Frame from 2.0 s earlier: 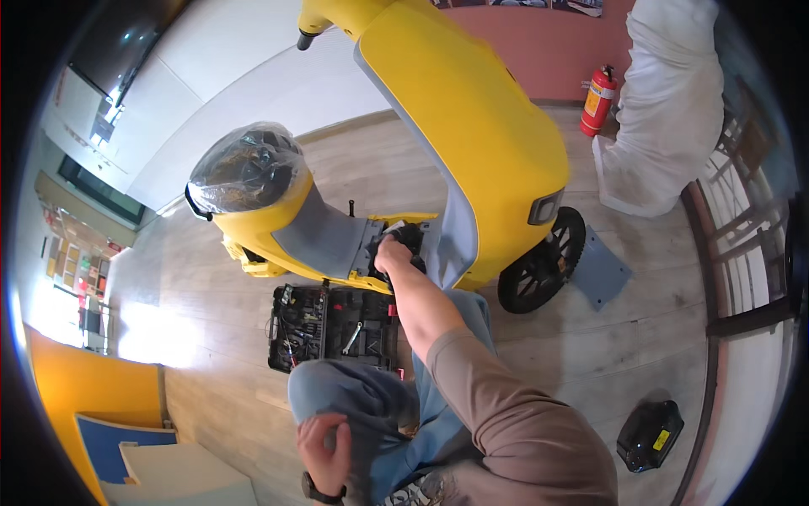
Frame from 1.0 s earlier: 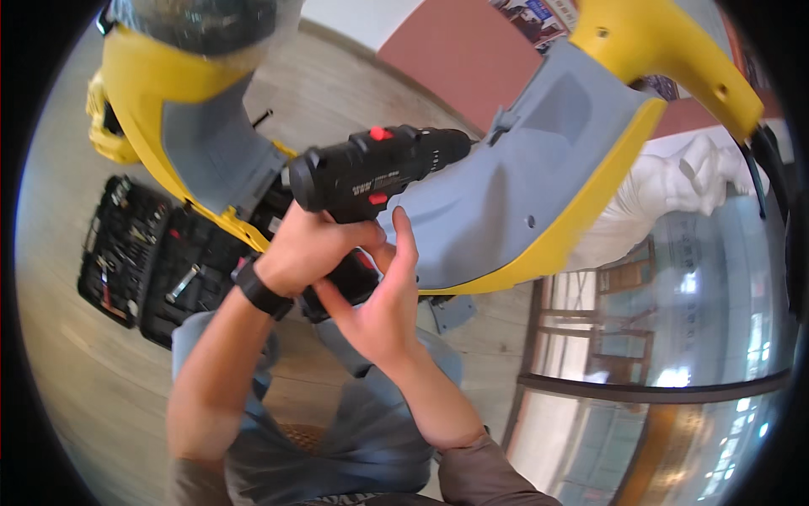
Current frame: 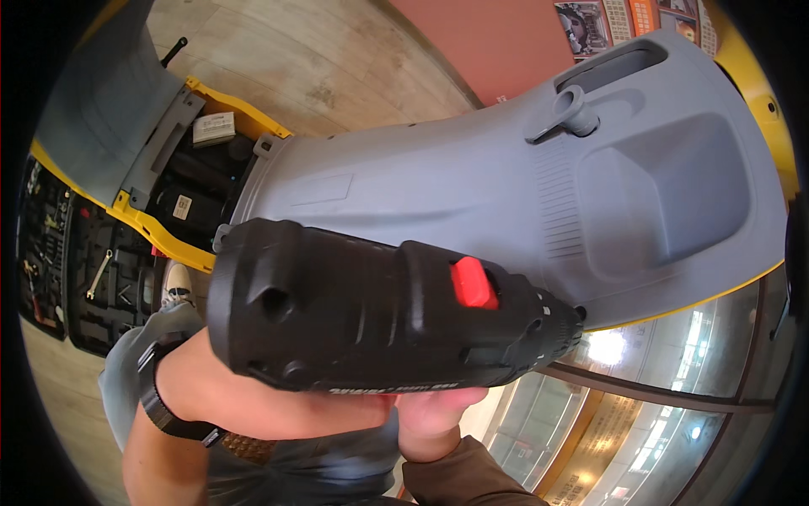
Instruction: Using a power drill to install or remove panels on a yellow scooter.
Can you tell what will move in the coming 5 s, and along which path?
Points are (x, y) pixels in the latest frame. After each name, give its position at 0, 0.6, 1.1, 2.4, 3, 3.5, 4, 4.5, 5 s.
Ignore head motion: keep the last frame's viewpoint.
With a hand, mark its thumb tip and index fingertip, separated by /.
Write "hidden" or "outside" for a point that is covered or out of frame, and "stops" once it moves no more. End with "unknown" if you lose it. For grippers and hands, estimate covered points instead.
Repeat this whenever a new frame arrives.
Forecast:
black cordless power drill with red switches: (392, 316) (390, 273) (416, 262) (450, 255) (454, 254) (440, 245) (441, 250) (416, 251) (426, 256)
left hand: (367, 411)/(390, 373) (379, 378)/(396, 339) (402, 372)/(432, 327) (407, 393)/(446, 285) (407, 371)/(450, 304) (416, 369)/(460, 294) (413, 381)/(454, 301) (395, 377)/(453, 302) (416, 383)/(476, 313)
right hand: (436, 403)/(459, 308) (494, 385)/(481, 271) (491, 414)/(491, 282) (521, 396)/(508, 264) (520, 388)/(509, 264) unknown

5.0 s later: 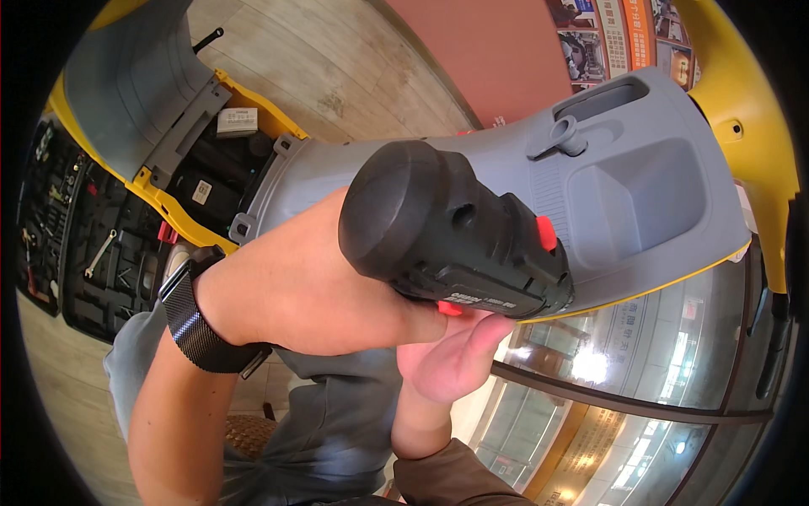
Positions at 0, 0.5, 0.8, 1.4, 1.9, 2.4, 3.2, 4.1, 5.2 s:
black cordless power drill with red switches: (453, 238) (448, 232) (439, 232) (437, 247) (250, 199) (252, 259) (303, 271) (308, 258) (327, 247)
left hand: (447, 335)/(497, 272) (440, 335)/(491, 265) (421, 329)/(468, 257) (401, 325)/(434, 265) (222, 282)/(242, 254) (245, 315)/(259, 278) (286, 336)/(294, 285) (296, 302)/(299, 292) (288, 299)/(276, 302)
right hand: (502, 328)/(487, 246) (517, 318)/(494, 250) (485, 336)/(472, 236) (459, 334)/(464, 244) (262, 405)/(261, 373) (281, 434)/(271, 414) (272, 432)/(265, 413) (269, 422)/(263, 404) (256, 425)/(248, 403)

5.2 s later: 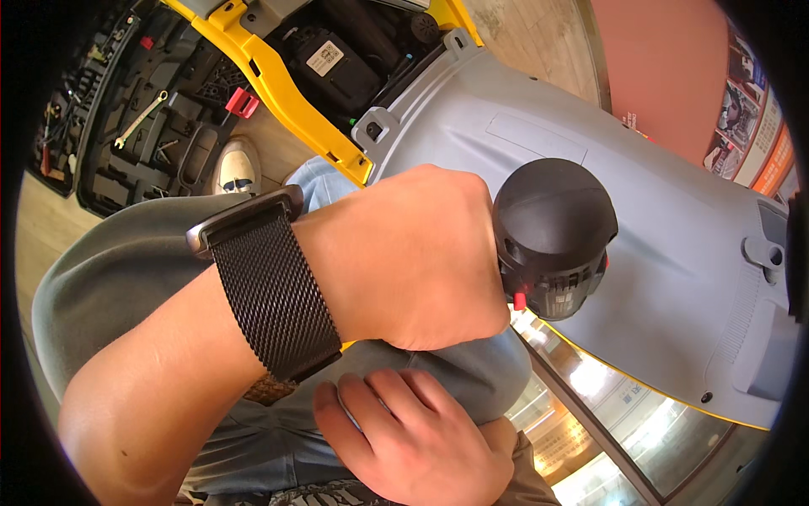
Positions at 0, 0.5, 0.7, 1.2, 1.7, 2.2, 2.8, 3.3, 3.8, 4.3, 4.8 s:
black cordless power drill with red switches: (554, 240) (552, 238) (552, 237) (547, 232) (532, 226) (531, 224) (526, 225) (532, 122) hidden outside (517, 77)
left hand: (460, 287)/(434, 281) (465, 289)/(433, 284) (463, 295)/(465, 263) (463, 292)/(480, 258) (451, 296)/(482, 245) (456, 295)/(483, 257) (473, 301)/(489, 259) (489, 237)/(484, 221) outside outside (421, 140)/(357, 78)
right hand: (338, 432)/(333, 402) (339, 426)/(331, 395) (347, 423)/(346, 397) (347, 417)/(345, 386) (352, 404)/(341, 370) (350, 406)/(340, 370) (360, 406)/(363, 383) (349, 420)/(361, 410) (360, 356)/(374, 351) (332, 337)/(340, 328) (451, 247)/(483, 197)

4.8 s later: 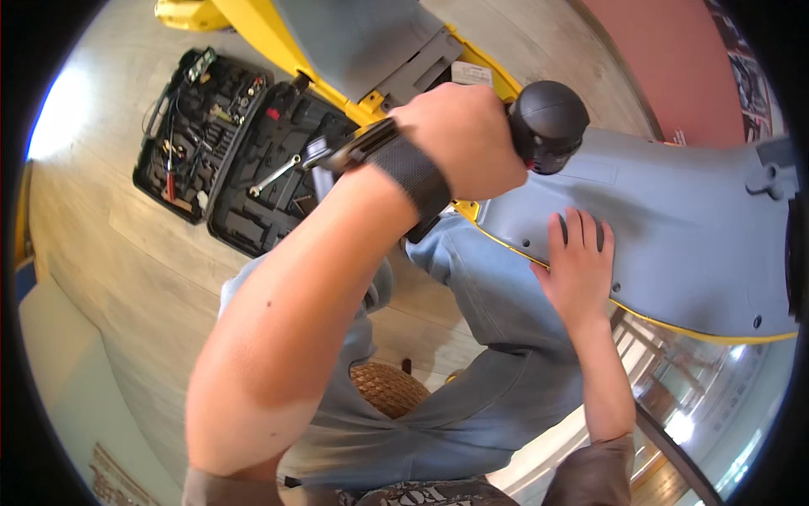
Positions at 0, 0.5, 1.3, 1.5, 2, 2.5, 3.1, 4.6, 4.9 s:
black cordless power drill with red switches: (546, 129) (429, 171) (449, 223) (452, 214) (470, 210) (492, 192) (487, 183) (515, 175) (491, 172)
left hand: (509, 170)/(471, 143) (415, 218)/(436, 177) (425, 255)/(436, 220) (440, 255)/(460, 210) (448, 256)/(465, 211) (443, 251)/(456, 238) (441, 245)/(445, 241) (444, 244)/(453, 241) (444, 238)/(439, 231)
right hand: (541, 264)/(557, 220) (551, 277)/(544, 270) (523, 343)/(518, 328) (522, 342)/(518, 328) (516, 348)/(512, 333) (522, 344)/(514, 329) (523, 345)/(515, 329) (517, 342)/(509, 324) (515, 342)/(507, 324)

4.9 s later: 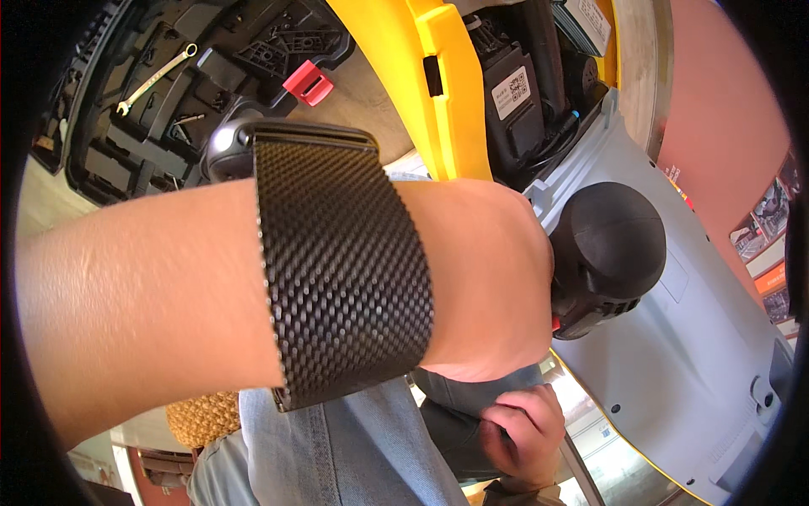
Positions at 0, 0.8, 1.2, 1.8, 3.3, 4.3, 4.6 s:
black cordless power drill with red switches: (604, 259) (608, 255) (595, 248) (519, 217) (585, 255) (543, 245) (444, 302)
left hand: (458, 338)/(452, 323) (442, 332)/(445, 317) (462, 326)/(486, 299) (417, 315)/(473, 288) (437, 335)/(465, 305) (436, 347)/(491, 298) (383, 345)/(460, 331)
right hand: (485, 420)/(487, 411) (489, 419)/(491, 412) (489, 419)/(493, 411) (495, 414)/(500, 407) (501, 413)/(508, 405) (497, 414)/(505, 407) (497, 430)/(515, 430)

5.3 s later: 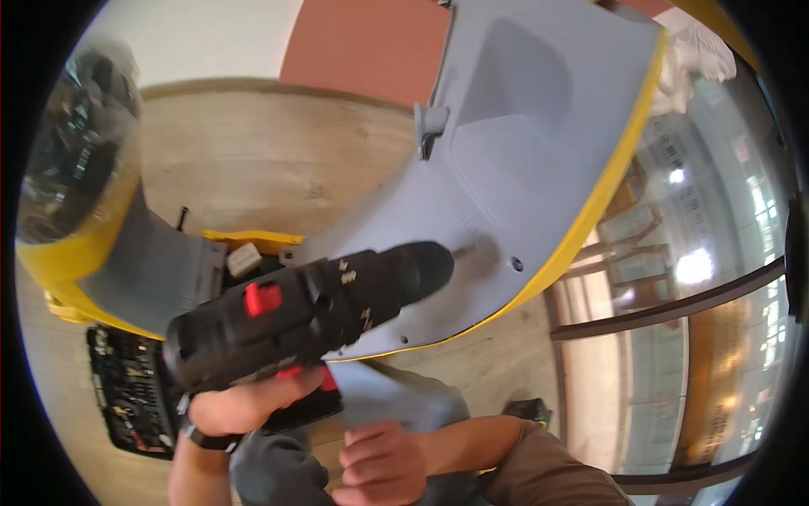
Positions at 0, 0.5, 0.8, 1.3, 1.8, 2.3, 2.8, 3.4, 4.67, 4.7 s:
black cordless power drill with red switches: (291, 319) (282, 323) (290, 319) (339, 313) (341, 310) (347, 310) (346, 307) (255, 304) stops
left hand: (302, 382)/(318, 351) (322, 385)/(322, 346) (311, 385)/(327, 352) (357, 370)/(360, 355) (357, 369)/(359, 351) (364, 365)/(362, 350) (364, 364)/(367, 330) (277, 367)/(291, 326) (282, 363)/(295, 321) (284, 364)/(297, 321)
right hand: (341, 495)/(342, 492) (353, 444)/(351, 443) (382, 358)/(377, 350) (398, 337)/(335, 314) (402, 334)/(335, 310) (427, 329)/(350, 283) (431, 326)/(352, 276) (452, 264)/(410, 223) (425, 290)/(421, 279) (421, 291)/(416, 280)

